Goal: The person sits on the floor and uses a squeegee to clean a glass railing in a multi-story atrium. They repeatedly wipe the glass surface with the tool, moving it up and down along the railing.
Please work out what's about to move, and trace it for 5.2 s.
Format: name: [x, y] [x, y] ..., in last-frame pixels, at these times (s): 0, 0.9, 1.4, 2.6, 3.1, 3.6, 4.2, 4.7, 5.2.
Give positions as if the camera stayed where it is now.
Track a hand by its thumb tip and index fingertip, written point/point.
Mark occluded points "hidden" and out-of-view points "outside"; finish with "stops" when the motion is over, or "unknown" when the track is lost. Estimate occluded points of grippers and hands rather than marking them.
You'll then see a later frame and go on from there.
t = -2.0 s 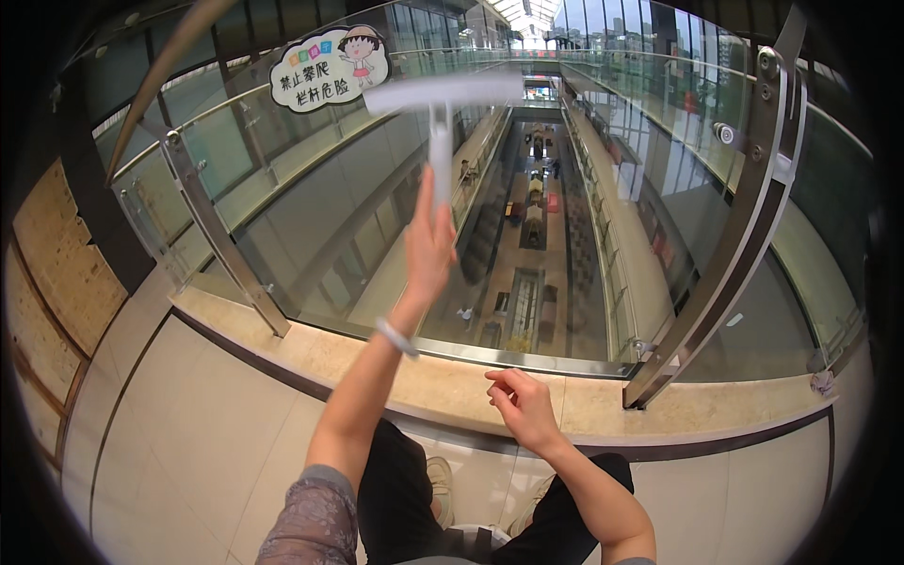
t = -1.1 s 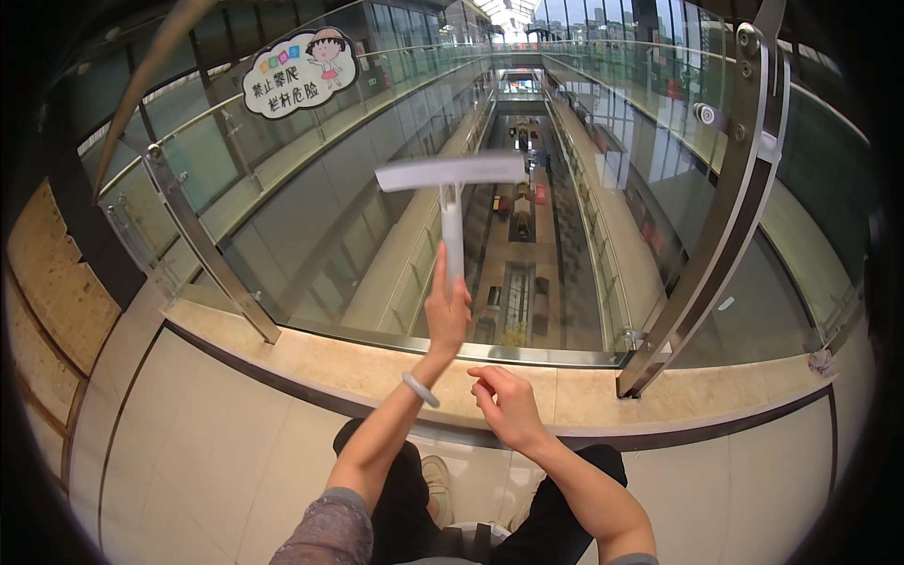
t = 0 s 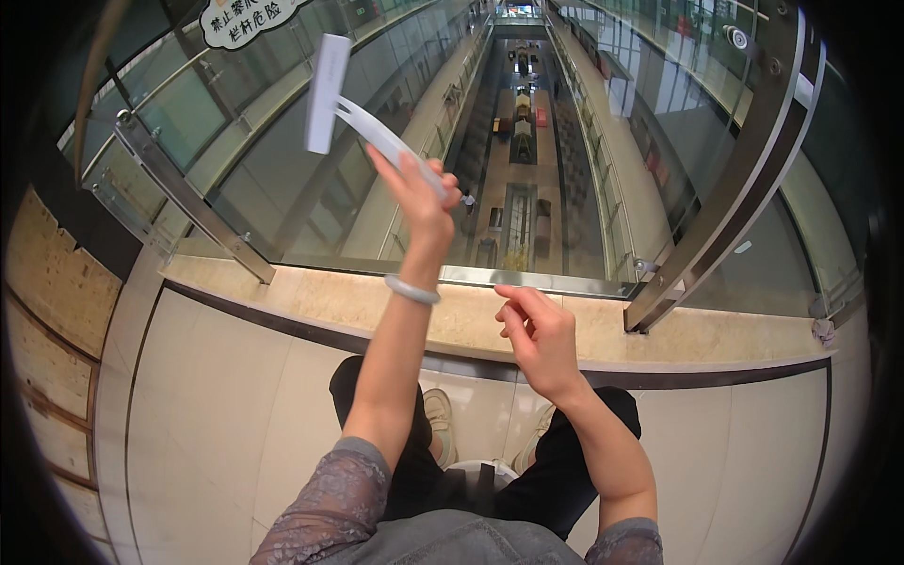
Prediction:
white squeegee: [362, 120] [489, 243] [421, 245] [404, 259] [480, 238] [496, 260] [487, 166] outside [517, 159]
left hand: [411, 156]/[383, 151] [517, 281]/[499, 267] [459, 268]/[445, 267] [433, 273]/[422, 272] [503, 289]/[476, 266] [503, 300]/[483, 274] [496, 231]/[495, 222] [487, 53]/[487, 61] [521, 224]/[521, 238]
right hand: [507, 312]/[500, 292] [527, 312]/[517, 299] [529, 310]/[519, 298] [538, 316]/[530, 302] [528, 311]/[516, 299] [524, 310]/[515, 299] [530, 308]/[521, 296] [527, 311]/[520, 299] [526, 301]/[532, 265]

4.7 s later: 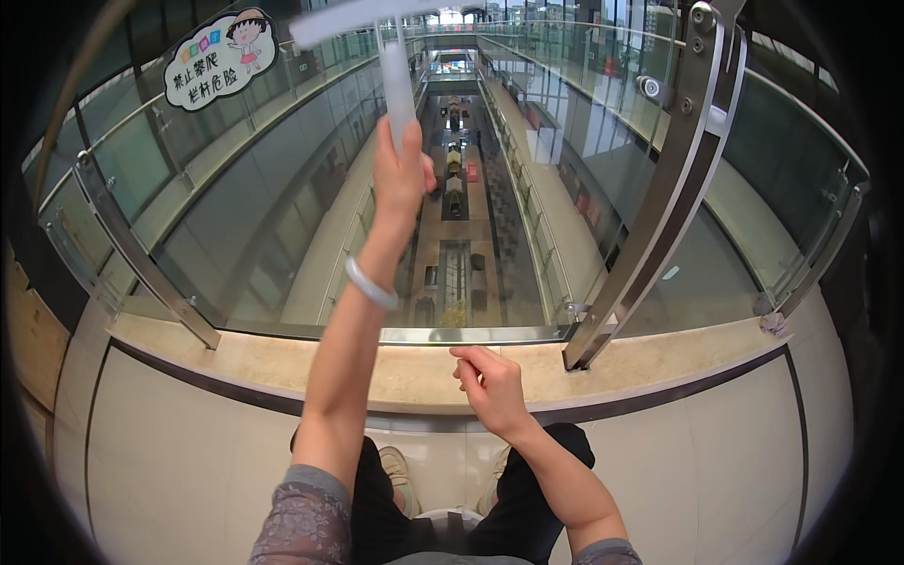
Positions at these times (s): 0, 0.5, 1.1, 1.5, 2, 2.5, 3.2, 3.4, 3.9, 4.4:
white squeegee: [394, 64] [446, 223] [478, 259] [488, 66] [515, 209] [549, 102] [566, 137] [589, 49] [488, 244] [531, 182]
left hand: [418, 128]/[419, 135] [453, 284]/[454, 296] [467, 305]/[458, 282] [434, 286]/[421, 262] [436, 287]/[428, 261] [431, 289]/[426, 264] [437, 293]/[435, 270] stops
right hand: [464, 363]/[457, 353] [462, 354]/[465, 320] [467, 319]/[490, 287] [484, 149]/[506, 108] [512, 260]/[533, 220] [549, 175]/[571, 130] [568, 209]/[590, 160] [589, 133]/[614, 88] [481, 307]/[510, 259] [486, 241]/[537, 210]

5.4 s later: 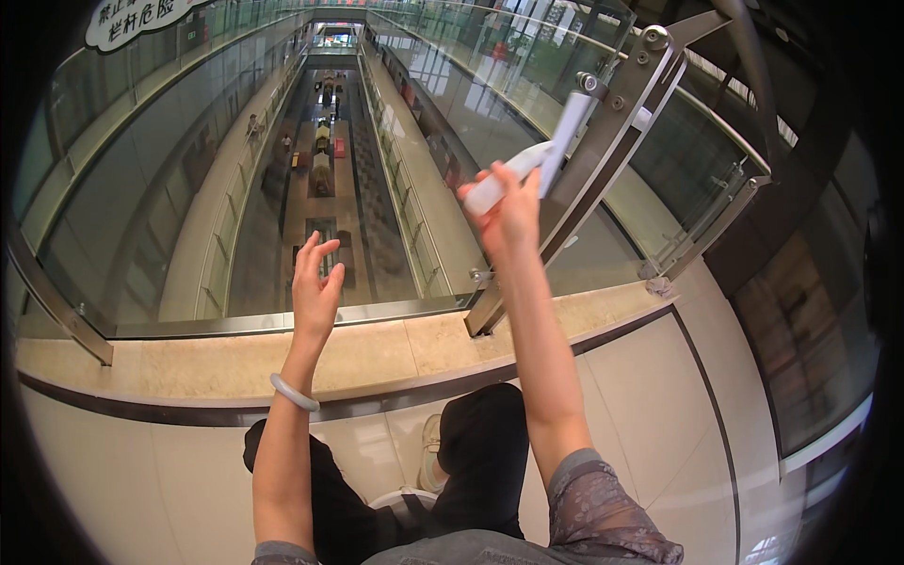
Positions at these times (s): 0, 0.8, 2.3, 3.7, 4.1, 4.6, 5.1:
white squeegee: [530, 158] [471, 215] [456, 257] [424, 312] [419, 306] [448, 283] [434, 303]
left hand: [339, 265]/[336, 243] [330, 267]/[329, 245] [325, 273]/[323, 251] [335, 278]/[337, 265] [336, 273]/[339, 258] [334, 270]/[338, 255] [332, 266]/[335, 248]
right hand: [487, 169]/[509, 159] [421, 242]/[469, 229] [405, 273]/[431, 264] [413, 301]/[416, 303] [435, 292]/[426, 297] [484, 290]/[472, 292] [473, 304]/[468, 307]

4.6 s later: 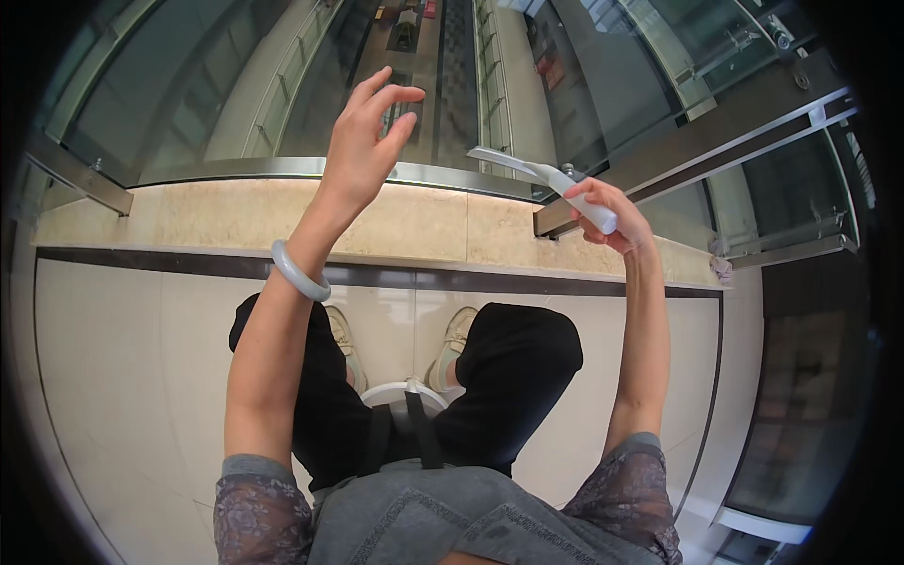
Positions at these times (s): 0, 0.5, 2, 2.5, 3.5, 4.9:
white squeegee: [544, 172] [517, 188] [484, 179] [331, 128] [417, 116] [487, 3]
left hand: [410, 115]/[420, 97] [409, 108]/[417, 88] [428, 114]/[436, 92] [444, 125]/[458, 96] [392, 100]/[390, 45] [360, 95]/[366, 44]
right hand: [583, 197]/[567, 193] [562, 207]/[555, 207] [509, 222]/[518, 225] [397, 175]/[404, 159] [405, 181]/[395, 195] [460, 74]/[439, 81]

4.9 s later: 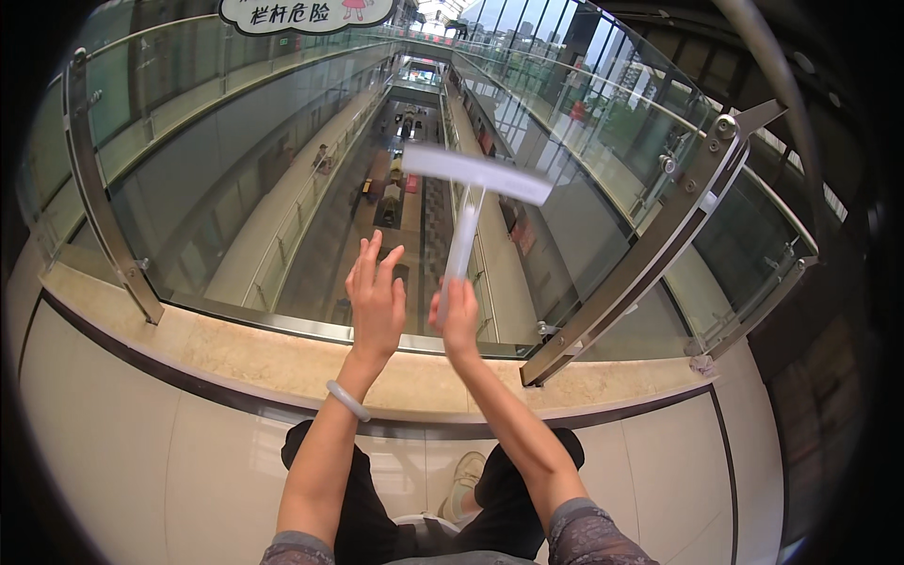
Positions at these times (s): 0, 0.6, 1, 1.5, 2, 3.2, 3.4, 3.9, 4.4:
white squeegee: [469, 215] [521, 131] [575, 90] [544, 204] [586, 166] [486, 244] [533, 166] [479, 295] [461, 212]
left hand: [394, 282]/[399, 248] [397, 285]/[404, 255] [407, 292]/[417, 262] [422, 300]/[435, 273] [427, 307]/[438, 280] [476, 316]/[463, 290] [508, 246]/[480, 205] [482, 351]/[459, 321] [491, 288]/[460, 260]
right hand: [456, 267]/[441, 272] [510, 198]/[492, 210] [564, 152]/[547, 164] [538, 262]/[526, 262] [581, 223]/[576, 209] [484, 304]/[486, 297] [509, 303]/[507, 296] [528, 301]/[522, 295] [535, 302]/[529, 295]

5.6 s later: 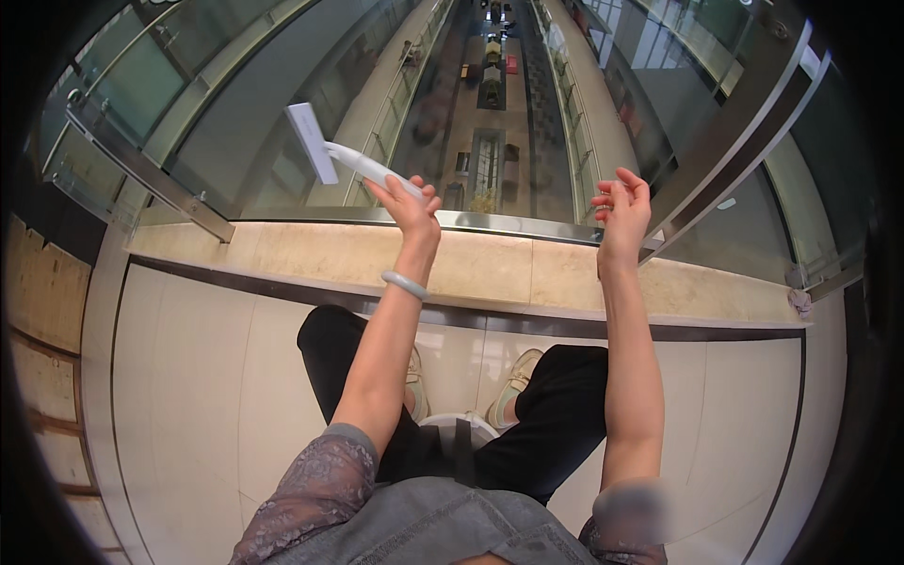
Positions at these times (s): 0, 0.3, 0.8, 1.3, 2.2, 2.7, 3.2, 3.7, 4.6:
white squeegee: [343, 155] [487, 203] [388, 194] [339, 189] [383, 102] outside [414, 42] outside [589, 78]
left hand: [396, 177]/[379, 177] [522, 240]/[500, 231] [436, 213]/[426, 210] [385, 211]/[370, 212] [412, 173]/[380, 150] [352, 57]/[317, 35] [425, 125]/[401, 90] [450, 34]/outside [499, 438]/[465, 419]
right hand: [616, 182]/[614, 172] [595, 180]/[597, 169] [609, 184]/[613, 169] [590, 185]/[594, 168] [568, 186]/[570, 168] [557, 193]/[559, 176] [545, 197]/[547, 181] [537, 194]/[539, 179] [567, 167]/[582, 157]

